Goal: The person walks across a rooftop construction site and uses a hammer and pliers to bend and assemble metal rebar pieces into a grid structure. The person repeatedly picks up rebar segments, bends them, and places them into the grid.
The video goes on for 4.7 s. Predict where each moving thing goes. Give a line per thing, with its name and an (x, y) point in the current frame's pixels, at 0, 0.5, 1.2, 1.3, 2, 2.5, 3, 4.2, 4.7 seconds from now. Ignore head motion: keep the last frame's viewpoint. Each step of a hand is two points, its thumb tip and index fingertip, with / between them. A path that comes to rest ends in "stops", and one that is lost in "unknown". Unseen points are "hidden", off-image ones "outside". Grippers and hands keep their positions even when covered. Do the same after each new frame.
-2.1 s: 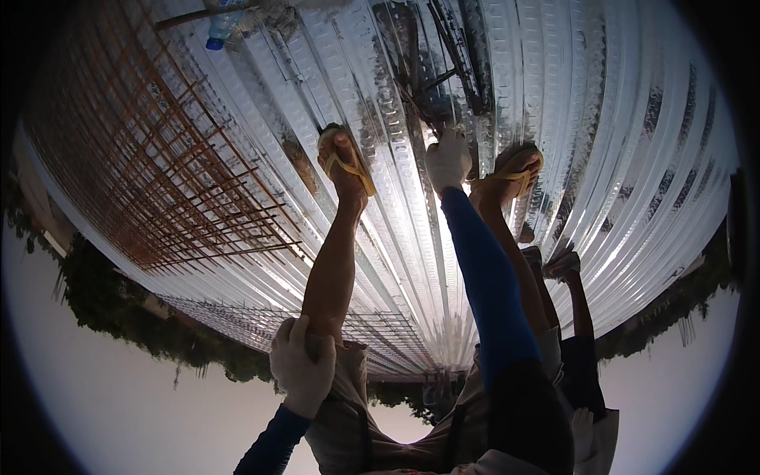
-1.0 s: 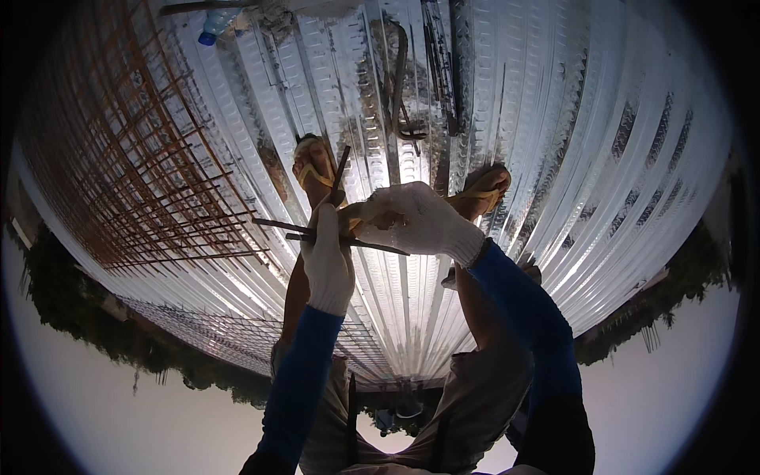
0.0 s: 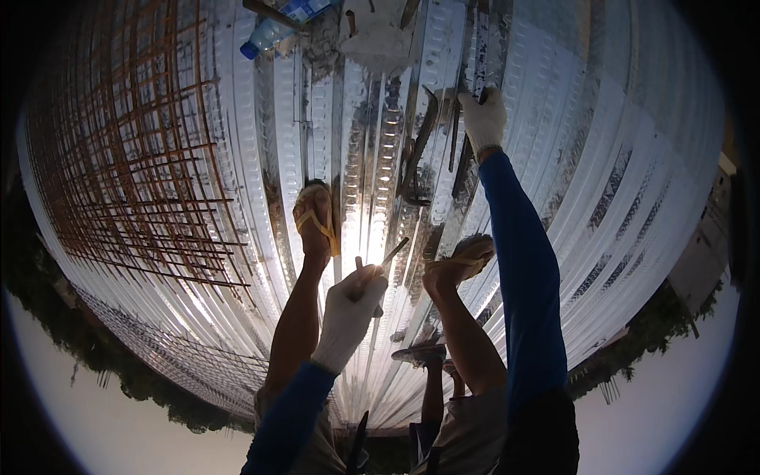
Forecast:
bunch of short rebar pieces: (372, 275) (365, 259) (371, 264) (371, 264) (373, 269) (375, 271) (376, 269) (335, 251) (330, 258)
left hand: (386, 277)/(386, 270) (382, 271)/(381, 263) (386, 272)/(384, 262) (386, 272)/(384, 263) (389, 274)/(385, 263) (389, 274)/(385, 263) (388, 274)/(386, 264) (341, 239)/(354, 245) (319, 234)/(337, 237)
right hand: (469, 98)/(483, 98) (468, 115)/(483, 111) (456, 155)/(471, 154) (455, 154)/(469, 155) (447, 172)/(459, 171) (420, 180)/(433, 169) (440, 187)/(455, 188) (353, 315)/(354, 288) (419, 287)/(391, 291)

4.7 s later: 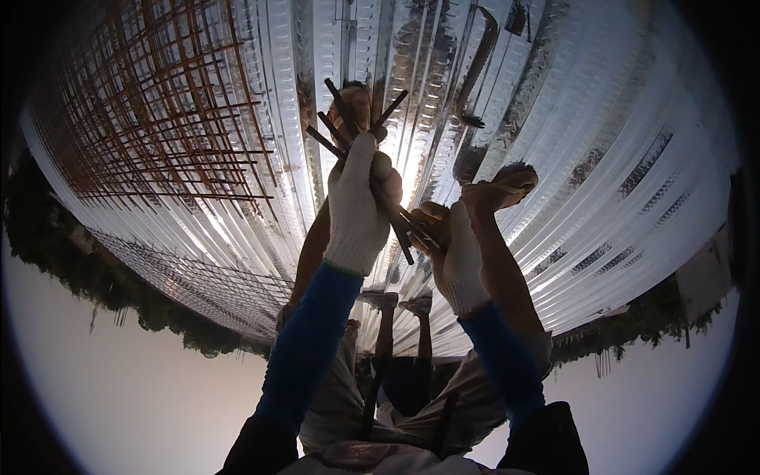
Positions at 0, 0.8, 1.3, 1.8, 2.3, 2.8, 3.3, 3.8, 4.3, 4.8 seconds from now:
bunch of short rebar pieces: (368, 166) (404, 165) (426, 174) (526, 290) (445, 410) (562, 349) (701, 326) hidden hidden (582, 175)
left hand: (362, 135)/(383, 139) (427, 166)/(435, 150) (454, 196)/(451, 187) (510, 310)/(504, 280) (483, 439)/(481, 418) (592, 370)/(565, 363) (705, 353)/(688, 344) unknown
right hand: (463, 205)/(431, 208) (459, 171)/(460, 161) (467, 179)/(480, 177) (579, 318)/(576, 305) (574, 405)/(584, 373) (639, 318)/(631, 315) (716, 309)/(705, 304) unknown

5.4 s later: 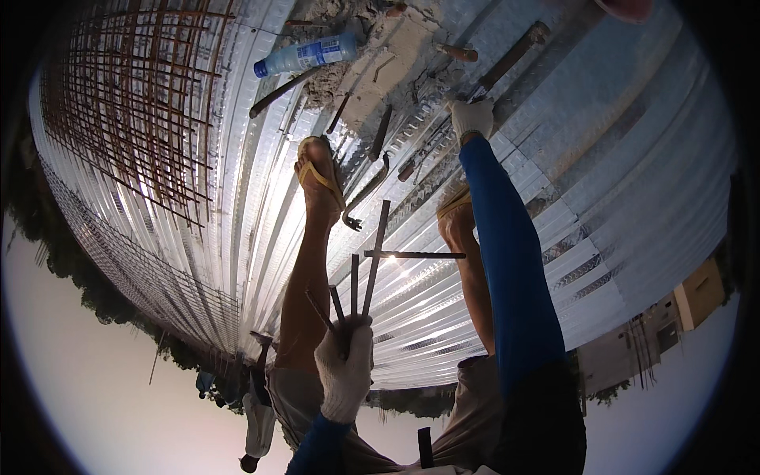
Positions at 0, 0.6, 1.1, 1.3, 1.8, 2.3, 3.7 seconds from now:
bunch of short rebar pieces: (351, 313) (267, 359) hidden hidden hidden hidden hidden
long rusty rebar bending tool: (473, 97) (628, 221) hidden hidden hidden hidden outside
left hand: (363, 324)/(367, 319) (297, 383)/(309, 368) unknown
right hand: (456, 98)/(471, 106) (579, 237)/(587, 234) outside outside outside unknown

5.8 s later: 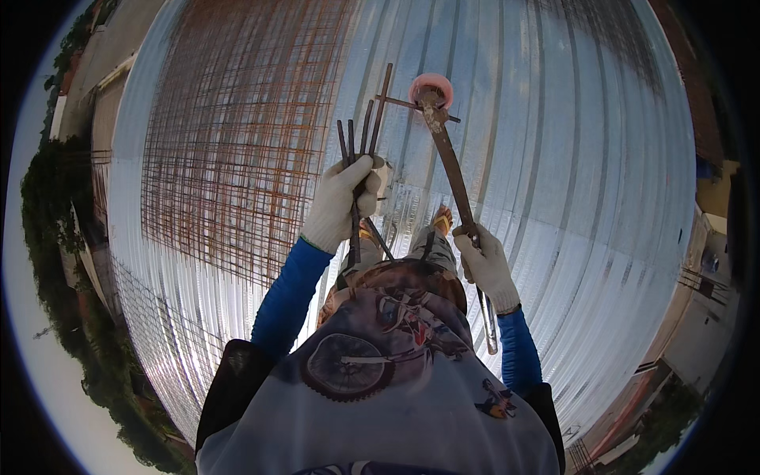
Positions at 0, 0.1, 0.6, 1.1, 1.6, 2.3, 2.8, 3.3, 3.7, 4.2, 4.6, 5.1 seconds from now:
bunch of short rebar pieces: (360, 166) (366, 171) (379, 167) (403, 167) (404, 163) (391, 168) (401, 158) (401, 156) (414, 160) (425, 162) stops
long rusty rebar bending tool: (462, 202) (451, 203) (457, 198) (444, 193) (444, 182) (479, 199) (453, 197) (454, 195) (459, 196) (456, 195) (461, 192) (457, 198)
left hand: (364, 162)/(375, 168) (375, 163)/(387, 170) (392, 164)/(401, 171) (416, 166)/(424, 169) (416, 162)/(428, 173) (402, 163)/(412, 175) (415, 159)/(415, 162) (410, 151)/(416, 161) (423, 158)/(430, 169) (437, 158)/(443, 169) (439, 159)/(445, 169) (439, 170)/(444, 179)
right hand: (460, 238)/(456, 235) (453, 234)/(451, 232) (457, 227)/(464, 223) (438, 230)/(446, 226) (441, 216)/(448, 211) (473, 223)/(481, 221) (443, 223)/(453, 222) (444, 224)/(453, 219) (455, 225)/(464, 211) (448, 229)/(461, 210) (452, 225)/(465, 207) (446, 248)/(456, 236)

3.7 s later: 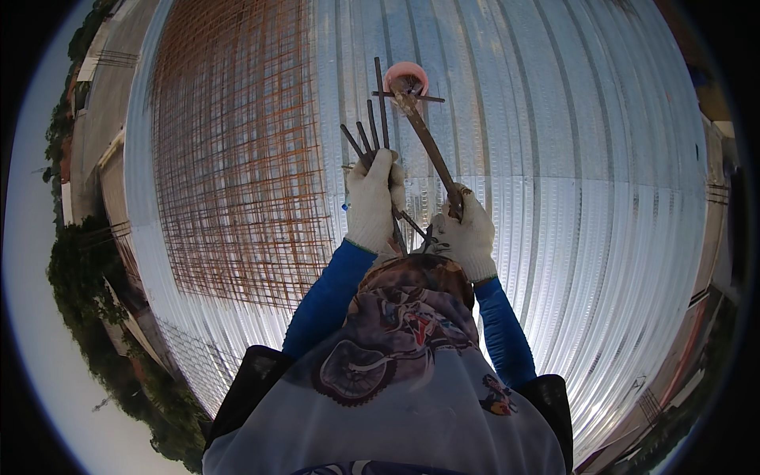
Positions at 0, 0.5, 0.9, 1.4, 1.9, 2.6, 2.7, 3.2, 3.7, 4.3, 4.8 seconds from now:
bunch of short rebar pieces: (379, 158) (387, 156) (387, 155) (387, 161) (389, 165) (414, 181) (418, 183) (422, 186) (416, 185) stops
left hand: (387, 153)/(397, 162) (398, 149)/(409, 157) (399, 150)/(410, 157) (401, 160)/(411, 167) (402, 166)/(413, 172) (430, 181)/(438, 190) (434, 182)/(440, 192) (438, 184)/(443, 196) (433, 183)/(438, 193) (426, 178)/(432, 190) (428, 175)/(434, 188)
right hand: (449, 209)/(456, 192) (443, 215)/(452, 192) (446, 209)/(455, 188) (440, 235)/(450, 220) (440, 227)/(450, 213) (443, 208)/(454, 197) (445, 205)/(454, 196) (447, 202)/(455, 197) (446, 202)/(456, 195) (447, 200)/(456, 192) (456, 204)/(463, 192)

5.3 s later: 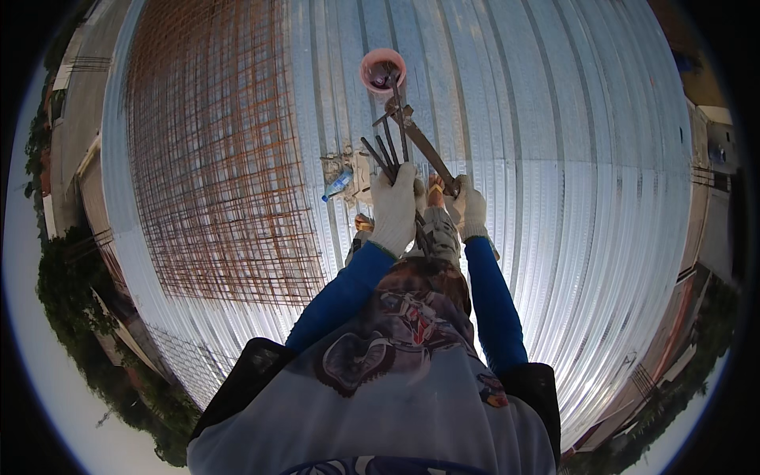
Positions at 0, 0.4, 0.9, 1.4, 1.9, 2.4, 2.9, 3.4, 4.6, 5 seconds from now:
bunch of short rebar pieces: (395, 171) (391, 186) (402, 162) (410, 150) (403, 131) (404, 129) (406, 129) (416, 125) (440, 136) (436, 138)
long rusty rebar bending tool: (442, 171) (472, 177) (462, 183) (447, 177) (444, 158) (456, 159) (458, 161) (454, 156) (482, 158) (479, 163)
left hand: (412, 164)/(415, 175) (409, 180)/(410, 190) (419, 160)/(422, 171) (425, 144)/(437, 155) (410, 122)/(427, 133) (414, 125)/(423, 138) (420, 125)/(428, 137) (431, 122)/(434, 135) (461, 138)/(463, 155) (452, 138)/(452, 154)
right hand: (447, 192)/(456, 181) (477, 190)/(486, 189) (460, 205)/(470, 204) (446, 215)/(443, 203) (453, 193)/(448, 178) (463, 195)/(453, 188) (463, 195)/(455, 192) (456, 194)/(445, 189) (482, 193)/(472, 182) (480, 200)/(469, 191)

